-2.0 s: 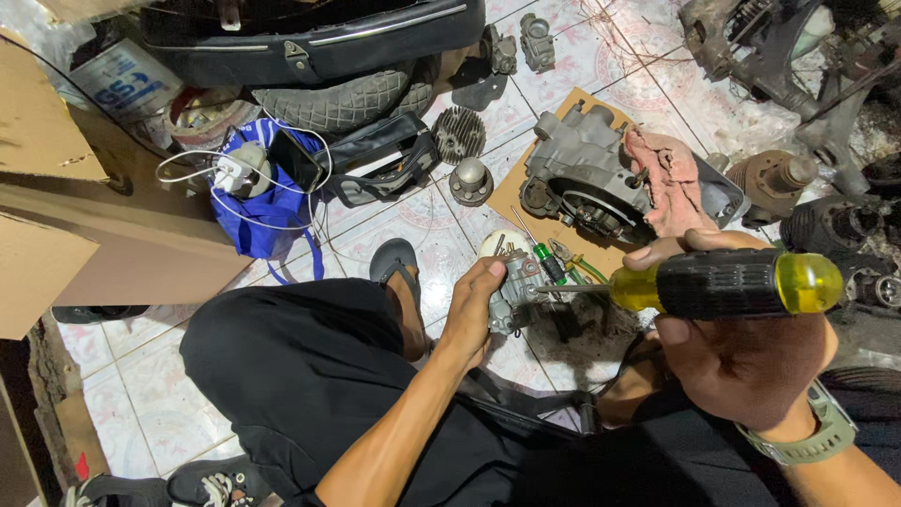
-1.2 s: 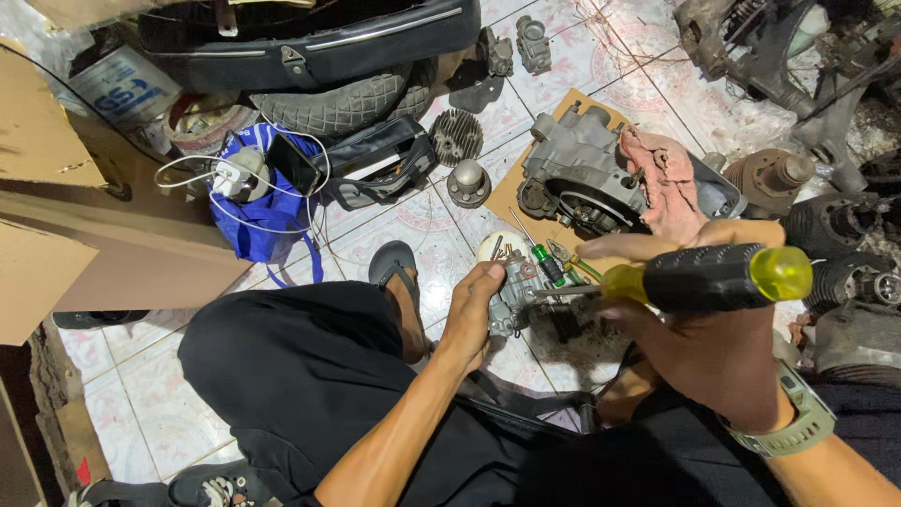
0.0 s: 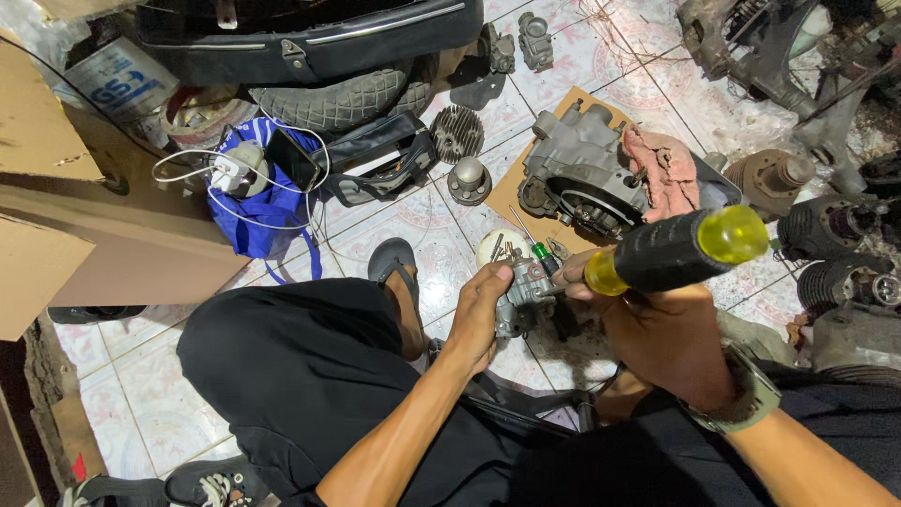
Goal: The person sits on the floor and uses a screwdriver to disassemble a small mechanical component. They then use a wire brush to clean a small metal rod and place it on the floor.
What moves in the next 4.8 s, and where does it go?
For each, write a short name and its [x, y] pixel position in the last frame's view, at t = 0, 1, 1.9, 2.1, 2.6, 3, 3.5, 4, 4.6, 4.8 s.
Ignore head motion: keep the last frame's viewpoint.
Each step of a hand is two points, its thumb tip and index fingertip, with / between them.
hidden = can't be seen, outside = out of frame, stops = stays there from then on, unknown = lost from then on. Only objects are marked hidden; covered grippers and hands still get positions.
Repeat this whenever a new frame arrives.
yellow and black screwdriver: [655, 258] [652, 264] [651, 257] [660, 244] [654, 242] [664, 251] [647, 268] [675, 268] [662, 260] [651, 260]
right hand: [592, 277]/[570, 282] [559, 294]/[565, 282] [559, 291]/[562, 277] [577, 283]/[567, 270] [568, 294]/[565, 277] [580, 280]/[574, 277] [558, 291]/[567, 276] [581, 287]/[569, 275] [584, 293]/[574, 280] [567, 286]/[566, 279]

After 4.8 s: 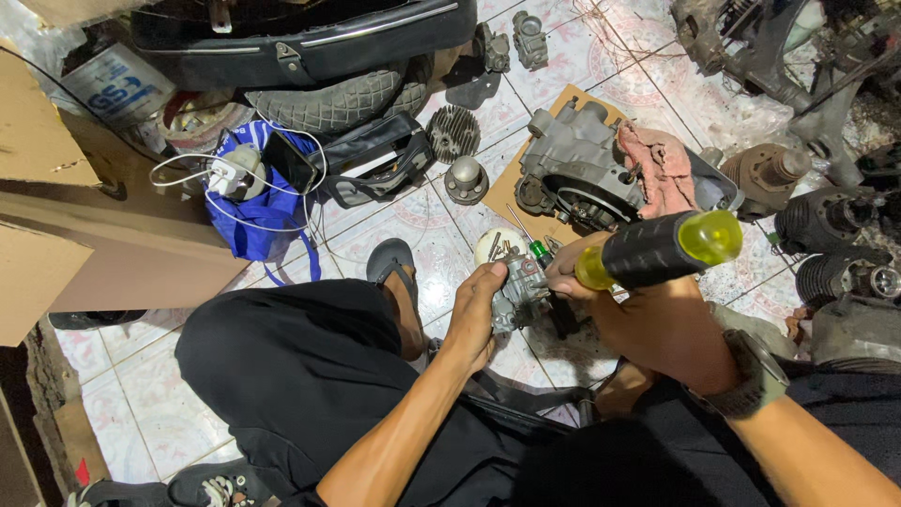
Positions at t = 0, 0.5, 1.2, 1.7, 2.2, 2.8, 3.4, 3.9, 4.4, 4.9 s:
yellow and black screwdriver: [642, 253] [658, 271] [643, 244] [648, 248] [637, 257] [652, 282] [627, 238] [592, 259] [587, 264] [594, 268]
small grey metal carburetor: [517, 292] [514, 291] [518, 293] [517, 292] [515, 292] [516, 294] [511, 285] [504, 270] [499, 264] [498, 263]
left hand: [501, 266]/[508, 280] [499, 266]/[515, 269] [502, 268]/[511, 277] [501, 267]/[517, 271] [501, 267]/[515, 273] [501, 268]/[515, 272] [495, 262]/[501, 271] [483, 256]/[489, 255] [480, 250]/[485, 248] [480, 250]/[482, 247]
right hand: [559, 282]/[559, 275] [565, 285]/[560, 282] [588, 280]/[572, 262] [589, 279]/[579, 261] [563, 280]/[562, 273] [572, 295]/[564, 281] [594, 269]/[578, 243] [565, 284]/[600, 228] [573, 295]/[606, 246] [589, 292]/[602, 242]

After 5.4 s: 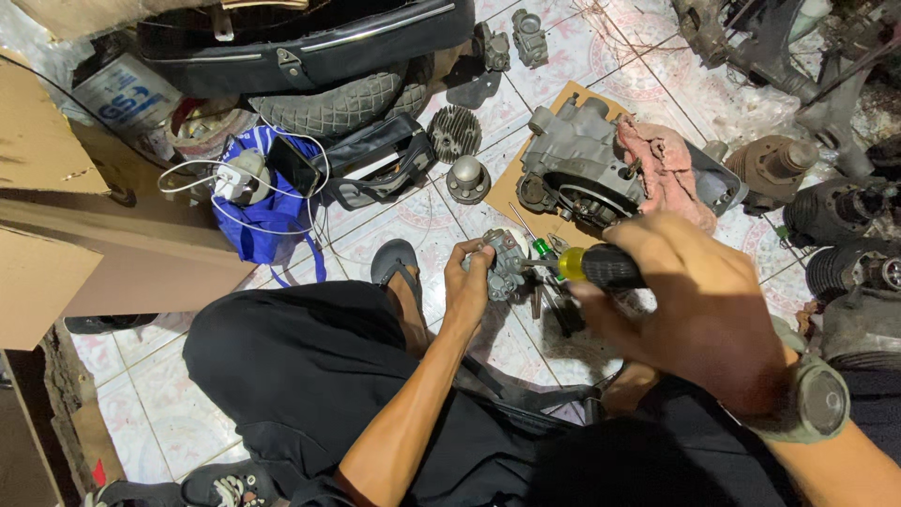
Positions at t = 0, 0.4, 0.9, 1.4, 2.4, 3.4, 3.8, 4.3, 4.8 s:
yellow and black screwdriver: [594, 265] [594, 268] [595, 269] [597, 272] [606, 270] [612, 273] [617, 272] [624, 275] [670, 278]
small grey metal carburetor: [503, 265] [503, 266] [499, 265] [500, 265] [483, 255] [481, 253] [482, 256] [491, 261] [526, 284]
left hand: [486, 250]/[487, 247] [488, 251]/[487, 248] [483, 251]/[484, 247] [485, 250]/[483, 248] [473, 245]/[465, 238] [467, 243]/[459, 234] [469, 246]/[462, 238] [479, 247]/[477, 245] [511, 266]/[515, 269]
right hand: [575, 284]/[610, 235] [598, 287]/[600, 240] [601, 291]/[600, 249] [593, 288]/[606, 259] [627, 300]/[623, 253] [619, 303]/[626, 257] [623, 293]/[633, 258] [621, 299]/[644, 261] [636, 270]/[661, 213]

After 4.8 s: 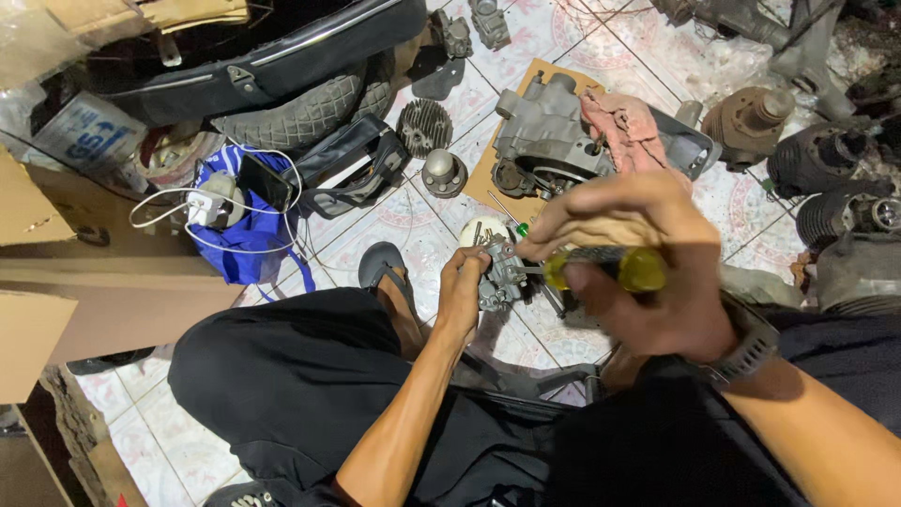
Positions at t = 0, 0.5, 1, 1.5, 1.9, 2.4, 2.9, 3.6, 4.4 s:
yellow and black screwdriver: [598, 268] [606, 255] [629, 259] [659, 266] [662, 289] [648, 228] [556, 246] [577, 245] [590, 249]
small grey metal carburetor: [500, 275] [504, 273] [504, 268] [506, 268] [503, 269] [474, 249] [456, 256] [482, 258] [492, 263]
left hand: [483, 258]/[488, 260] [486, 260]/[490, 262] [481, 255]/[484, 262] [485, 253]/[488, 252] [479, 259]/[487, 261] [460, 244]/[448, 229] [492, 266]/[418, 245] [522, 273]/[451, 231] [526, 283]/[466, 224]
right hand: [566, 262]/[579, 202] [557, 234]/[536, 234] [584, 222]/[564, 234] [611, 243]/[626, 230] [616, 259]/[590, 252] [606, 206]/[587, 197] [510, 251]/[514, 248] [535, 241]/[538, 248] [560, 260]/[555, 264]

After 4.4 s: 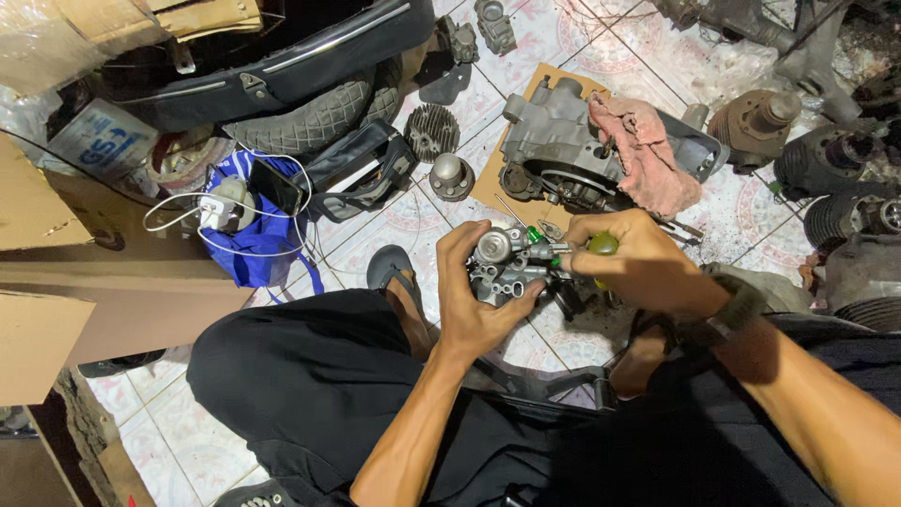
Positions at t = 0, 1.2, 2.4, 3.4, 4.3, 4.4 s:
yellow and black screwdriver: [602, 249] [592, 259] [606, 259] [615, 256] [586, 267] [586, 267]
small grey metal carburetor: [507, 263] [499, 266] [493, 280] [482, 283] [495, 280] [494, 280]
left hand: [541, 283]/[482, 225] [536, 293]/[472, 235] [535, 295]/[470, 250] [516, 293]/[459, 251] [536, 297]/[475, 252] [537, 296]/[476, 253]
right hand: [573, 260]/[568, 265] [546, 271]/[544, 266] [561, 275]/[557, 283] [573, 266]/[568, 277] [547, 274]/[541, 283] [550, 274]/[545, 285]

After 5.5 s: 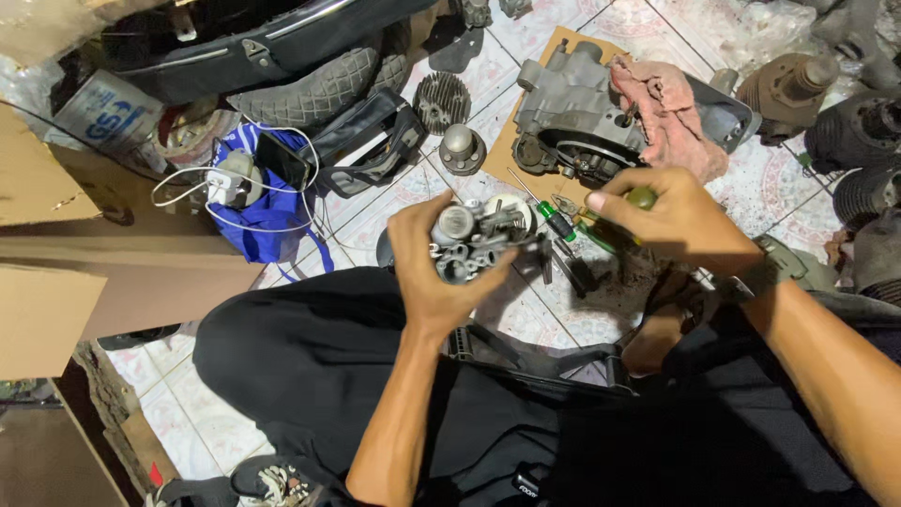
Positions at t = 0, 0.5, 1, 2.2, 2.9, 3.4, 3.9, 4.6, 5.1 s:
yellow and black screwdriver: [638, 201] [588, 220] [523, 191] [589, 175] [658, 214] [634, 226] [621, 232] [556, 286] [608, 243]
small grey metal carburetor: [469, 241] [407, 228] [387, 222] [403, 225] [489, 237] [492, 235] [488, 235] [486, 236] [481, 237]
small brass rod: hidden hidden hidden hidden hidden hidden [502, 238] [506, 256] [527, 257]
left hand: [511, 256]/[447, 201] [440, 225]/[385, 195] [428, 218]/[372, 202] [450, 229]/[386, 202] [517, 260]/[474, 195] [522, 253]/[483, 195] [523, 252]/[484, 192] [512, 258]/[477, 194] [509, 253]/[461, 193]
right hand: [603, 212]/[603, 218] [562, 222]/[560, 220] [515, 203]/[520, 203] [502, 193]/[513, 191] [514, 258]/[532, 239] [513, 278]/[515, 251] [508, 284]/[508, 261] [516, 263]/[510, 250] [551, 251]/[543, 244]

